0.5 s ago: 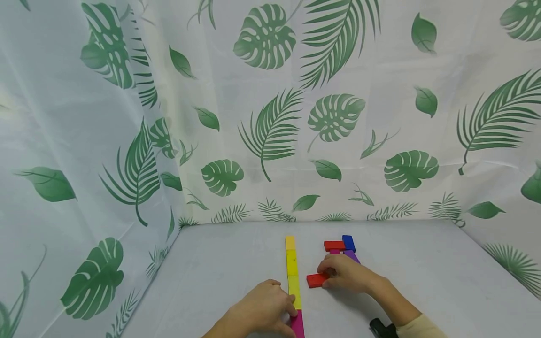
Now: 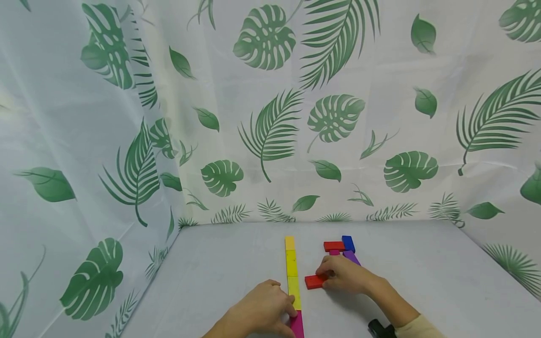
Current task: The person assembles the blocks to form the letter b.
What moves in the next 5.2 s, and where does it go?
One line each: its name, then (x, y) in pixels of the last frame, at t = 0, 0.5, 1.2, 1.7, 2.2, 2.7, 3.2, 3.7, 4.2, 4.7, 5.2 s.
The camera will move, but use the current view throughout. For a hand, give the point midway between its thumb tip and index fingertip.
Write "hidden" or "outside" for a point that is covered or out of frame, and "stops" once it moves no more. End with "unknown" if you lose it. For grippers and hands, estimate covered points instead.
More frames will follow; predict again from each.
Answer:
right hand: (326, 281) (323, 283) (322, 284) (321, 285) (320, 286) (320, 286) (319, 285) (319, 285) (319, 283) (322, 273) (330, 264)

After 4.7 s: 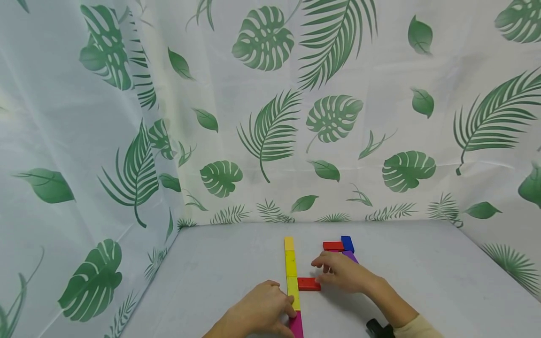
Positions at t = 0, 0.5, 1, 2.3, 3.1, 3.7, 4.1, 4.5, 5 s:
magenta block: (335, 256) (335, 256) (335, 256) (336, 260) (337, 264) (332, 268) (333, 269) (334, 271) (335, 276)
right hand: (322, 273) (329, 264) (336, 258) (337, 260) (339, 267) (338, 270) (338, 272) (337, 273) (338, 277)

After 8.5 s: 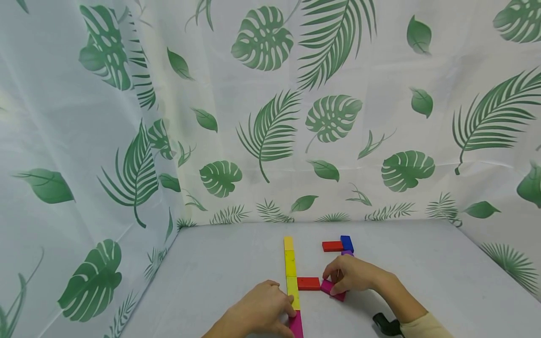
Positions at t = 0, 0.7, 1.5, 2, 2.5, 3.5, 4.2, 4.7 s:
right hand: (335, 286) (335, 287) (334, 287) (331, 272) (335, 261) (345, 254) (348, 259) (348, 261)

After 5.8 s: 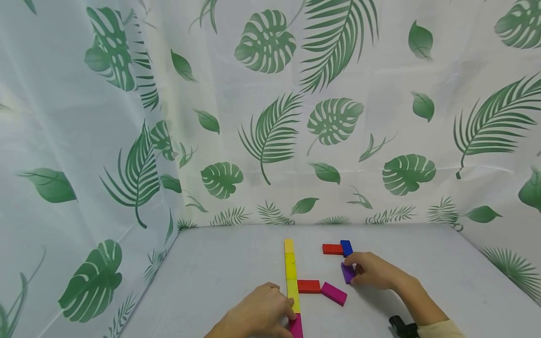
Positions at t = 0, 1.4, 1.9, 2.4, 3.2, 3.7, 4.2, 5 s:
purple block: (349, 273) (357, 289) (357, 295) (357, 298) (355, 301) (358, 305) (358, 308) (357, 316)
right hand: (355, 274) (363, 285) (364, 290) (363, 294) (362, 298) (367, 303) (369, 306) (368, 312)

